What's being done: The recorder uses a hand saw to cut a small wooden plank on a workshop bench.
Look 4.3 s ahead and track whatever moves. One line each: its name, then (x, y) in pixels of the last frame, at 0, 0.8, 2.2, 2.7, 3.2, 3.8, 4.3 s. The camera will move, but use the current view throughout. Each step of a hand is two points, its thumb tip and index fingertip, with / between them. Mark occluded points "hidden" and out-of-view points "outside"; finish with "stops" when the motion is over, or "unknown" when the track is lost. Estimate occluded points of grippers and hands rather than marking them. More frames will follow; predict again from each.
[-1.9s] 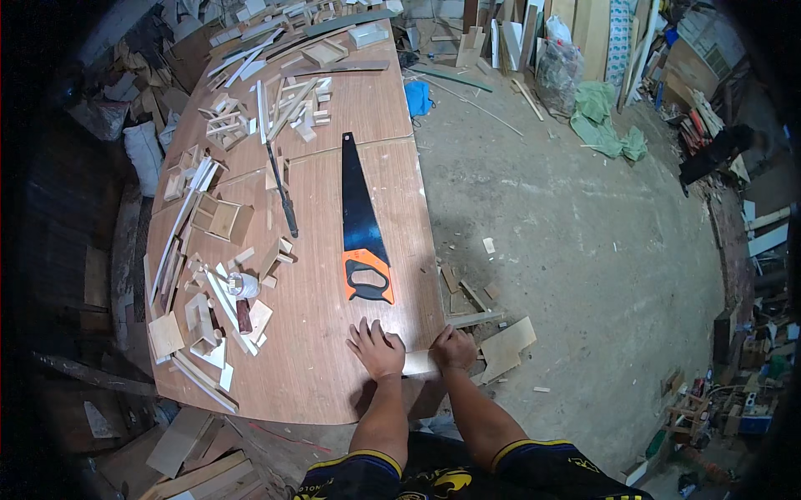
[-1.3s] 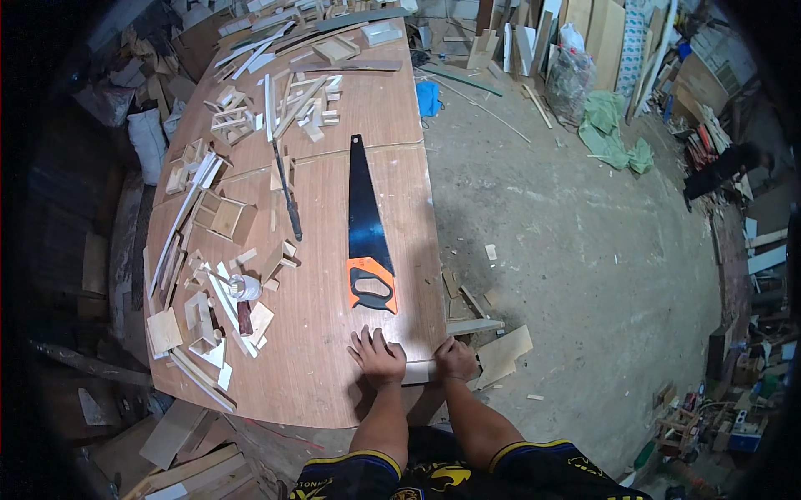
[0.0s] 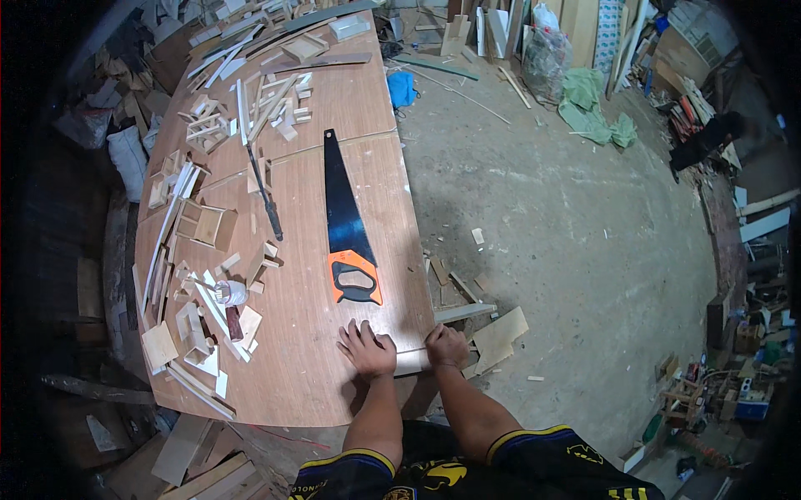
small light wooden plank: (411, 361) (402, 345) (423, 399) (497, 425) (448, 420) (523, 430) (524, 435)
small thin marking stick: (434, 334) hidden hidden hidden hidden (528, 440) (534, 447)
left hand: (377, 338)/(364, 323) (360, 327)/(349, 318) (387, 413)/(390, 411) (392, 397)/(394, 399) (420, 441)/(433, 413) (491, 459)/(500, 437) (492, 464)/(499, 441)
right hand: (441, 325)/(441, 333) (485, 364)/(486, 353) (404, 406)/(409, 389) (510, 429)/(498, 417) (432, 440)/(446, 408) (508, 450)/(515, 426) (524, 453)/(526, 431)

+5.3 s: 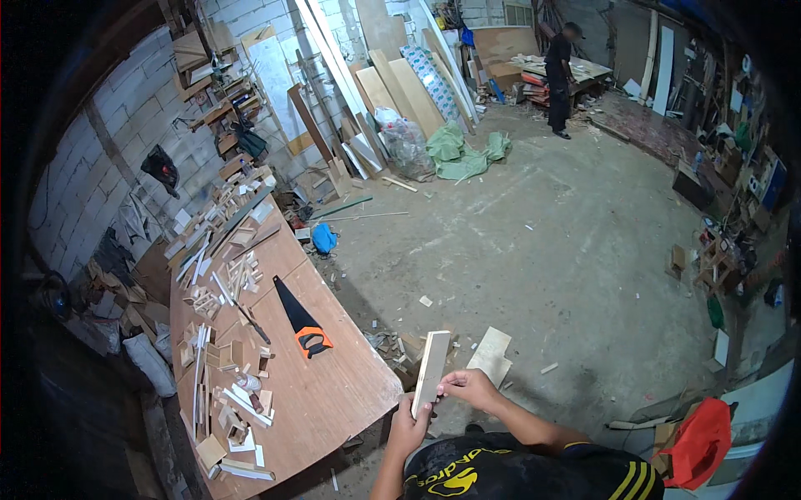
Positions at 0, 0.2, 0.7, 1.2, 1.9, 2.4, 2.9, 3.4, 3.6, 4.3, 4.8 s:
small light wooden plank: (429, 374) (435, 372) (424, 370) (370, 371) (354, 383) (385, 366) (375, 368) (383, 364) (383, 360) (387, 364) (389, 365)
small thin marking stick: (447, 387) (454, 397) (440, 388) (394, 402) (444, 406) (492, 422) (531, 432) hidden hidden hidden hidden
left hand: (428, 402)/(421, 398) (432, 403)/(427, 398) (418, 400)/(419, 394) (370, 396)/(373, 385) (351, 392)/(351, 391) (372, 380)/(364, 376) (382, 378)/(369, 361) (389, 371)/(380, 353) (390, 368)/(379, 351) (396, 366)/(383, 354) (395, 373)/(383, 357)
right hand: (441, 388)/(438, 388) (446, 391)/(444, 389) (435, 393)/(433, 392) (381, 386)/(381, 387) (440, 395)/(438, 391) (529, 460)/(531, 462) (523, 433)/(522, 431) (556, 413)/(555, 413) (547, 413)/(546, 413) (490, 388)/(491, 391) (332, 374)/(324, 362)

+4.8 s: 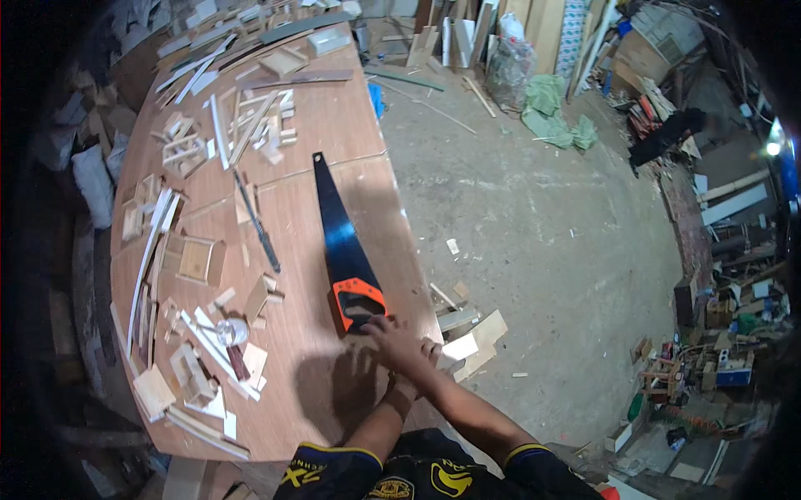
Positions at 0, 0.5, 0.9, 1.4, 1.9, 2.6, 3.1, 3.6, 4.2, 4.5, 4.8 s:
hand saw with orange handle: (344, 251) (350, 247) (379, 254) (521, 338) (503, 385) (489, 387) (488, 389) (493, 385) (510, 422) (526, 426) (538, 421)
right hand: (371, 350)/(365, 329) (365, 323)/(365, 312) (393, 339)/(398, 324) (512, 409)/(513, 408) (503, 437)/(505, 437) (491, 440)/(493, 437) (488, 439)/(489, 434) (489, 430)/(491, 423) (506, 480)/(504, 476) (520, 485)/(520, 477) (528, 479)/(531, 472)

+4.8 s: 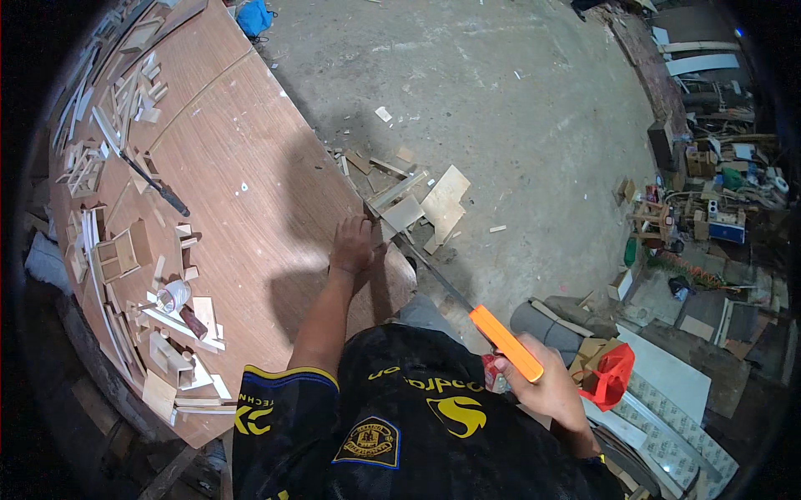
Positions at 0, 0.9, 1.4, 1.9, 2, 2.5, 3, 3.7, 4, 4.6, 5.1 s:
hand saw with orange handle: (457, 296) (451, 321) (412, 274) (412, 263) (419, 265) (418, 266) (429, 263) (427, 261) (427, 259) (420, 258) (415, 257)
small light wooden plank: (384, 226) (382, 226) (382, 226) (374, 224) (376, 221) (370, 218) (374, 216) (378, 228) stops
left hand: (386, 243)/(368, 222) (387, 242)/(368, 221) (380, 242)/(362, 218) (374, 241)/(355, 218) (376, 238)/(358, 215) (349, 211)/(345, 207) (351, 205)/(349, 194) (351, 216)/(346, 207) (355, 209)/(348, 206) stops
right hand: (503, 365)/(506, 356) (484, 383)/(488, 378) (441, 340)/(446, 334) (435, 326)/(437, 317) (441, 327)/(445, 318) (440, 319)/(442, 304) (464, 329)/(466, 315) (463, 330)/(467, 309) (459, 334)/(468, 314) (455, 343)/(459, 327) (449, 343)/(453, 315)

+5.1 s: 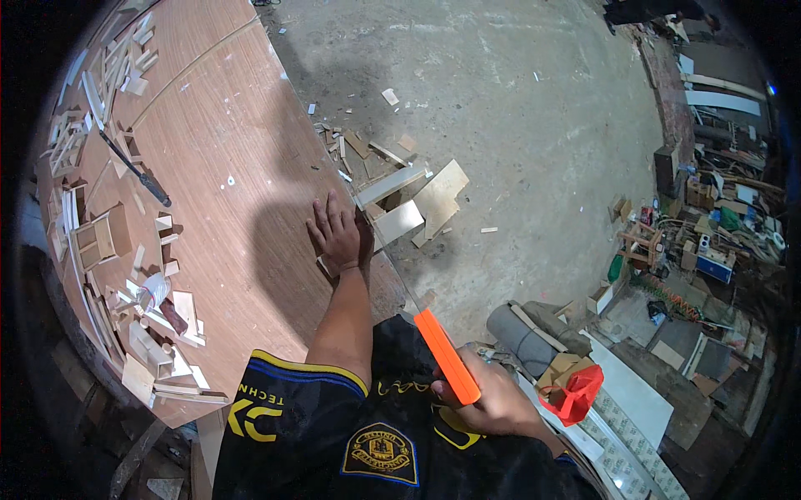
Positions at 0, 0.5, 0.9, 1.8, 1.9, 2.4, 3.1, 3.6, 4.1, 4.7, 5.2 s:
hand saw with orange handle: (412, 297) (415, 299) (419, 297) (430, 307) (431, 311) (421, 314) (431, 308) (414, 276) (417, 292) (401, 268) (397, 266)
right hand: (438, 391)/(444, 360) (440, 390)/(447, 363) (446, 387)/(451, 357) (453, 386)/(460, 376) (454, 386)/(464, 387) (445, 392)/(453, 389) (450, 380)/(462, 382) (440, 351)/(450, 351) (435, 358)/(441, 349) (420, 334)/(427, 332) (415, 327)/(430, 334)

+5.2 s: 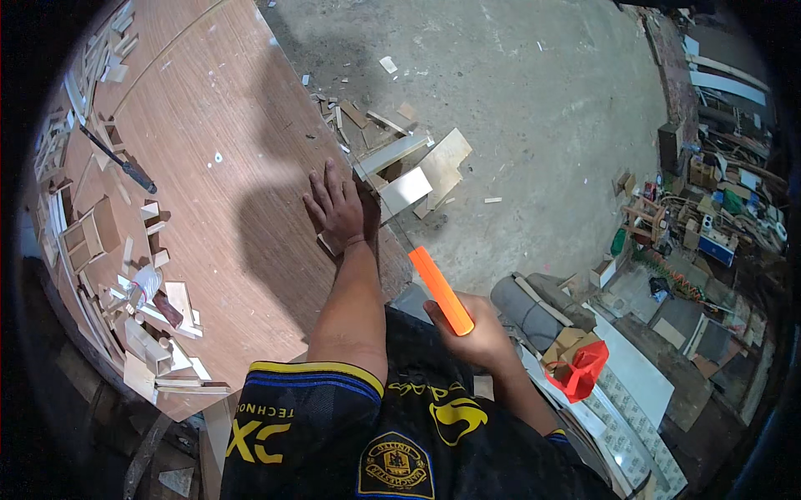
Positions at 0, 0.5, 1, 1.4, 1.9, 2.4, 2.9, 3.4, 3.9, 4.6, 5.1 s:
hand saw with orange handle: (407, 240) (397, 236) (395, 236) (399, 239) (443, 284) (407, 241) (447, 223) (518, 286) (529, 277) (421, 302) (365, 312)
small light wooden plank: (380, 206) (377, 208) (375, 208) (376, 207) (378, 206) (382, 208) (377, 197) (372, 198) (361, 237) (322, 453) (293, 490)
left hand: (345, 182)/(345, 181) (341, 189)/(336, 176) (338, 190)/(335, 181) (340, 187)/(336, 181) (350, 188)/(344, 185) (346, 187)/(343, 181) (359, 179)/(349, 169) (368, 219)/(356, 189) (360, 237)/(379, 248) (335, 462)/(323, 433) outside/(289, 466)
right hand: (428, 307)/(444, 315) (421, 312)/(429, 311) (417, 313)/(427, 314) (421, 314)/(427, 314) (468, 366)/(476, 363) (431, 305)/(439, 308) (470, 348)/(478, 357) (501, 352)/(500, 355) (516, 332)/(518, 330) (468, 331)/(477, 325) (420, 345)/(428, 341)

